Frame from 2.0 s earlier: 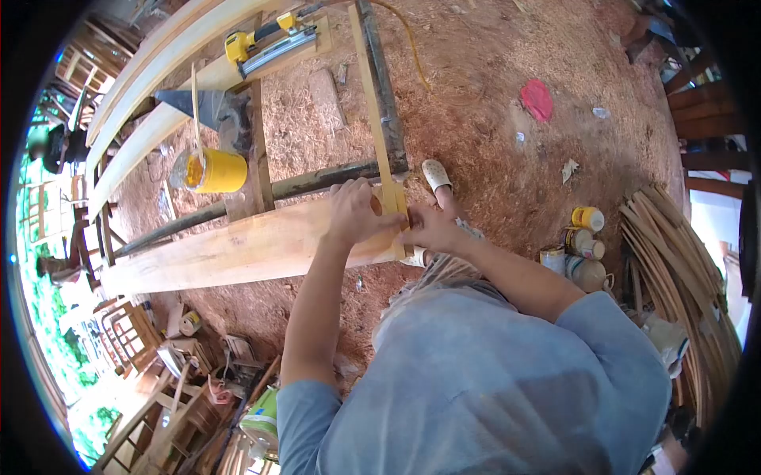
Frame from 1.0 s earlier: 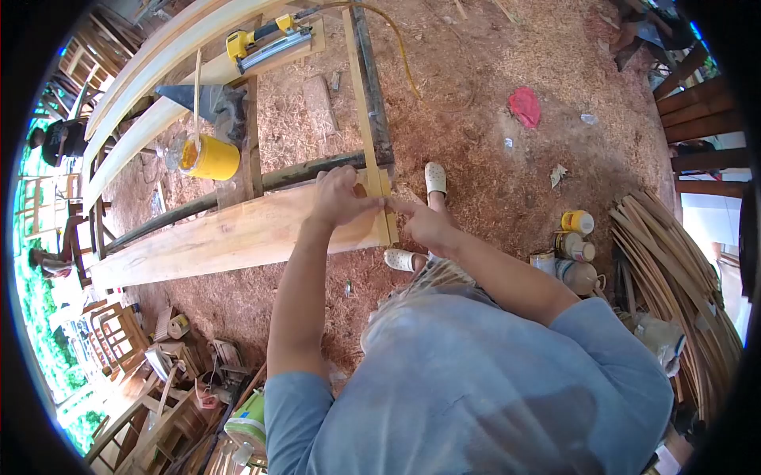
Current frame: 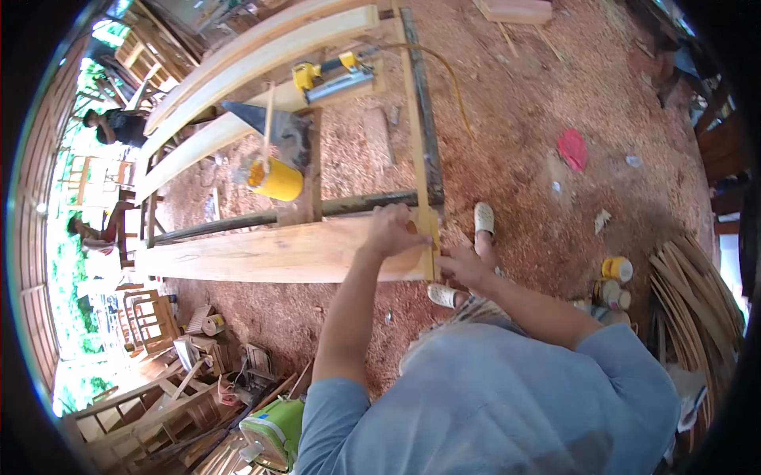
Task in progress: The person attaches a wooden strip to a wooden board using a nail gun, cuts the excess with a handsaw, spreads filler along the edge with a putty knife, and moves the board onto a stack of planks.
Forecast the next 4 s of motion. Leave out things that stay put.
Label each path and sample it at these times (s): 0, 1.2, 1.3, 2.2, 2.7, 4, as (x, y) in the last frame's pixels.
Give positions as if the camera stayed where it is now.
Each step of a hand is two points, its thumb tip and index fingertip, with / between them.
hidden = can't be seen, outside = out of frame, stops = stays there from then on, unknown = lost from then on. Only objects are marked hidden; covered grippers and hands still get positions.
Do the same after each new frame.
wide wooden board: (283, 253) (264, 256) (262, 257) (254, 261) (251, 262) (293, 258)
thin wooden strip: (416, 133) (414, 115) (409, 113) (402, 101) (399, 101) (402, 110)
left hand: (427, 239)/(407, 219) (432, 240)/(408, 230) (431, 240)/(409, 217) (427, 244)/(409, 232) (431, 248)/(411, 230) (430, 251)/(412, 238)
right hand: (436, 258)/(435, 261) (435, 274)/(433, 269) (433, 273)/(429, 268) (429, 264)/(427, 252) (431, 264)/(431, 259) (333, 66)/(334, 56)

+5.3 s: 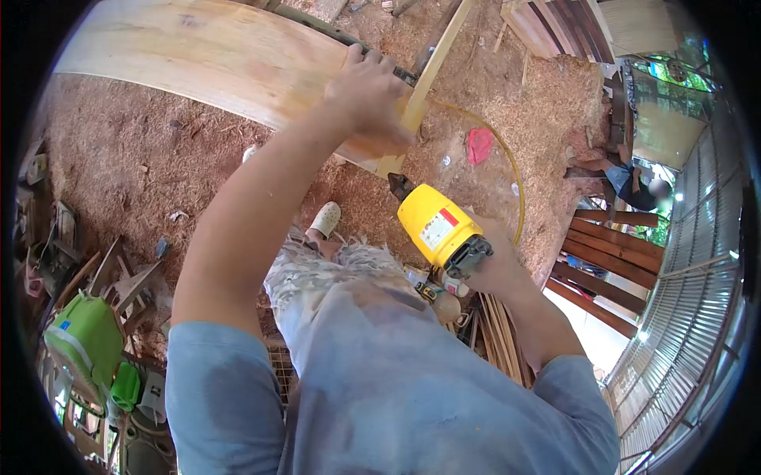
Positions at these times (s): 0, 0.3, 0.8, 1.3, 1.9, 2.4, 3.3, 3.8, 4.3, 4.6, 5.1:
yellow nail gun: (440, 227) (439, 227) (437, 220) (428, 225) (422, 230) (419, 231) (506, 125) (487, 97) (486, 90) (485, 94) (481, 88)
wide wooden board: (226, 59) (230, 65) (229, 65) (229, 68) (241, 63) (242, 64) (208, 38) (232, 61) (232, 66) (235, 70) (239, 71)
thin wooden strip: (435, 62) (434, 68) (433, 69) (431, 71) (429, 81) (426, 86) (446, 51) (447, 48) (449, 41) (446, 46) (443, 46)
left hand: (400, 134)/(386, 96) (404, 136)/(391, 94) (401, 133)/(387, 91) (401, 131)/(390, 95) (405, 135)/(399, 96) (404, 136)/(395, 98) (420, 127)/(398, 96) (415, 113)/(390, 94) (414, 114)/(387, 96) (415, 115)/(387, 95) (408, 127)/(392, 100)
right hand: (436, 260)/(434, 211) (434, 253)/(431, 217) (436, 244)/(433, 202) (429, 251)/(422, 195) (436, 249)/(426, 203) (431, 251)/(422, 206) (497, 149)/(493, 137) (492, 124)/(482, 117) (489, 118)/(487, 113) (484, 119)/(478, 116) (490, 121)/(478, 111)

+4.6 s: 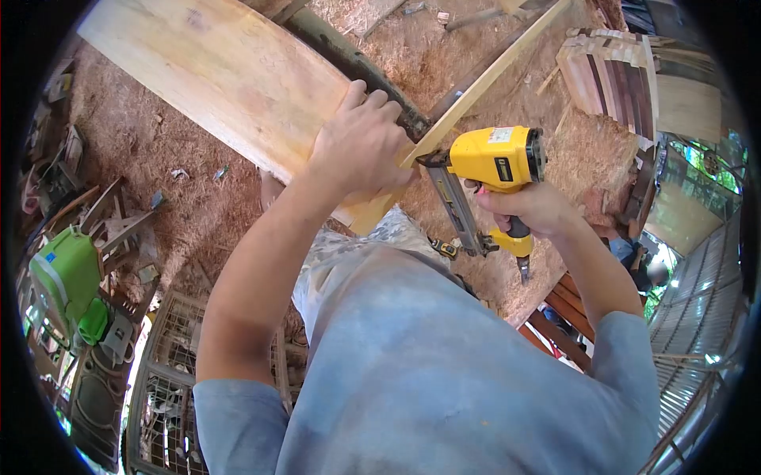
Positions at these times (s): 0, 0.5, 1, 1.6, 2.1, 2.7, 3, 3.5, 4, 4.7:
yellow nail gun: (490, 172) (488, 166) (487, 159) (491, 157) (491, 156) (494, 221) (496, 246) (490, 235) (497, 240) (486, 252)
wide wooden board: (232, 83) (235, 83) (236, 92) (238, 91) (235, 91) (314, 47) (297, 60) (140, 29) (204, 99) (204, 99)
thin wooden strip: (471, 97) (471, 98) (468, 100) (468, 101) (467, 99) (516, 51) stops
left hand: (410, 171)/(387, 141) (399, 181)/(392, 145) (398, 177)/(386, 147) (397, 172)/(388, 146) (397, 175)/(388, 146) (427, 180)/(413, 146) (403, 121)/(413, 146) (355, 158)/(357, 177) (262, 224)/(242, 235) (410, 116)/(385, 102)
right hand: (480, 198)/(477, 189) (486, 202)/(478, 185) (488, 195)/(477, 177) (492, 190)/(484, 175) (494, 189)/(486, 177) (486, 246)/(498, 221) (482, 265)/(495, 244) (479, 262)/(489, 234) (485, 258)/(493, 239) (474, 270)/(482, 250)

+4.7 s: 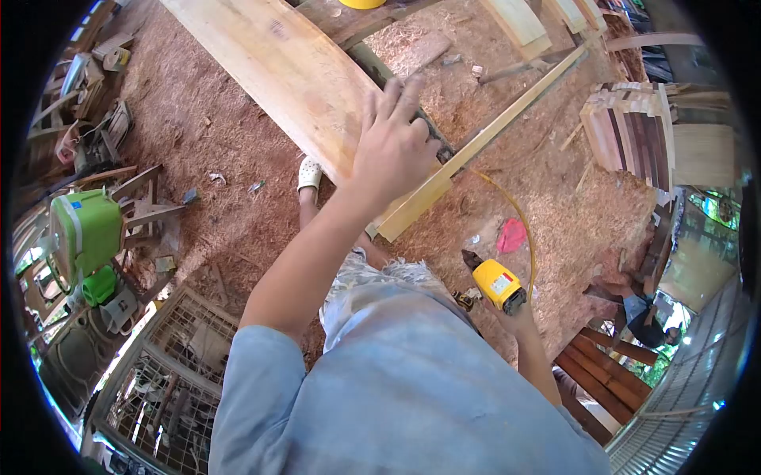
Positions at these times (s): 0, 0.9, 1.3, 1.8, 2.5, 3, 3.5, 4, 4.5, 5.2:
yellow nail gun: (497, 284) (482, 273) (487, 274) (483, 267) (476, 280) (474, 299) (512, 276) (499, 217) (498, 206) (497, 196)
wide wooden board: (297, 83) (252, 14) (251, 25) (235, 33) (296, 78) (283, 70) (295, 72) (328, 103) (338, 110) (351, 120)
left hand: (436, 138)/(417, 124) (426, 171)/(397, 187) (388, 182)/(379, 192) (355, 214)/(339, 230) (423, 192)/(419, 148) (409, 241)/(403, 195) (308, 267)/(305, 266) (327, 159)/(325, 162) (325, 125)/(326, 133) (322, 131)/(330, 121)
right hand: (485, 300)/(493, 282) (475, 291)/(480, 277) (474, 296)/(487, 274) (471, 289)/(483, 270) (472, 300)/(481, 283) (467, 319)/(477, 297) (501, 309)/(505, 274) (485, 242)/(487, 218) (489, 233)/(489, 218) (492, 223)/(493, 215)

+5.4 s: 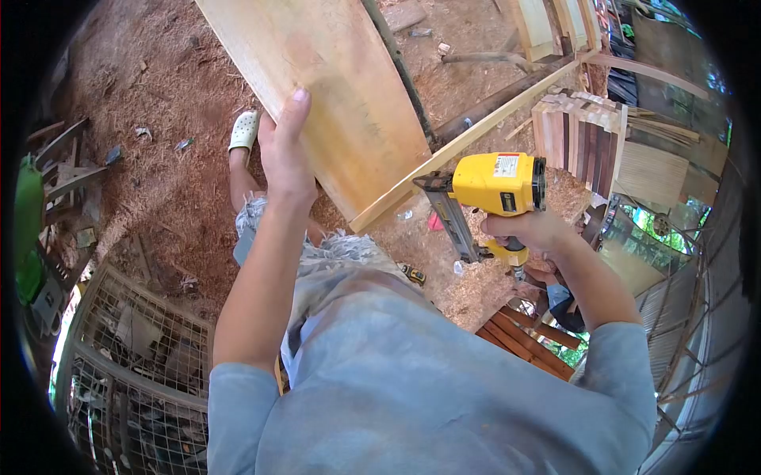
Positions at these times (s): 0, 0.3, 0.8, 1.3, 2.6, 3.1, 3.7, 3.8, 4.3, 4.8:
yellow nail gun: (490, 197) (489, 202) (480, 214) (476, 210) (466, 223) (434, 265) (391, 285) stops
wide wooden board: (327, 85) (329, 85) (333, 85) (334, 90) (339, 85) (331, 79) (289, 48) (290, 47) (290, 39) (294, 34)
thin wooden strip: (478, 131) (481, 127) (480, 125) (480, 129) (481, 128) (476, 133) (465, 148) (459, 154) stops
left hand: (305, 88)/(302, 78) (305, 88)/(302, 78) (309, 86)/(306, 75) (305, 91)/(304, 78) (308, 92)/(304, 76) (312, 93)/(307, 76) (318, 101)/(320, 83) (319, 103)/(323, 87) (320, 102)/(330, 92) (321, 103)/(332, 94)
right hand: (483, 226)/(479, 210) (478, 229)/(475, 208) (468, 246)/(468, 234) (466, 240)/(463, 226) (459, 254)/(459, 241) (418, 305)/(417, 259) (381, 318)/(401, 260) (376, 311)/(400, 260) (385, 329)/(400, 255) (384, 316)/(404, 256)

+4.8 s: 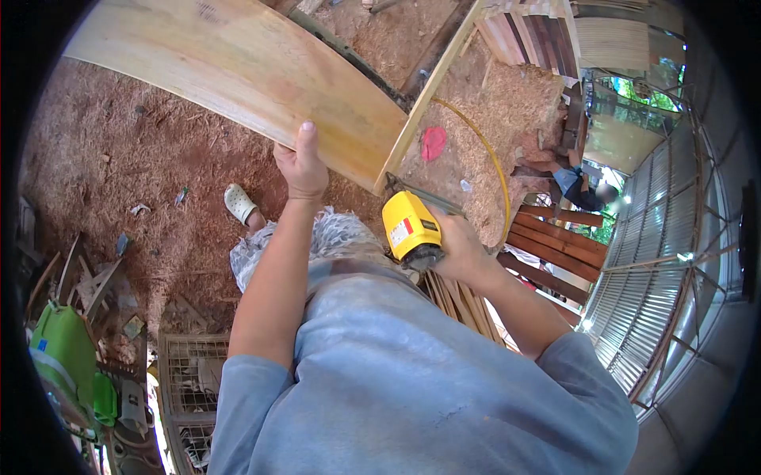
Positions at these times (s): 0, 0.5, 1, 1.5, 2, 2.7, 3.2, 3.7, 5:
yellow nail gun: (411, 228) (423, 223) (484, 186) (483, 159) (508, 143) (505, 55) (462, 74) (506, 42) (512, 34)
wide wooden board: (247, 71) (231, 59) (226, 50) (195, 38) (211, 11) outside hidden outside outside
thin wooden strip: (424, 97) (408, 76) (377, 46) (390, 19) (421, 6) (421, 6) (421, 6) (441, 2) (473, 16)
left hand: (306, 121)/(308, 107) (301, 114)/(298, 99) (347, 151)/(330, 143) (341, 151)/(316, 152) (403, 155)/(387, 139) (393, 117)/(391, 125) (399, 106)/(375, 105) (425, 77)/(405, 76) (365, 168)/(343, 148)
right hand: (420, 252)/(416, 202) (425, 242)/(426, 214) (481, 200)/(483, 190) (483, 171)/(483, 156) (501, 155)/(506, 142) (510, 71)/(510, 61) (474, 83)/(471, 81) (512, 48)/(506, 47) (522, 26)/(514, 24)

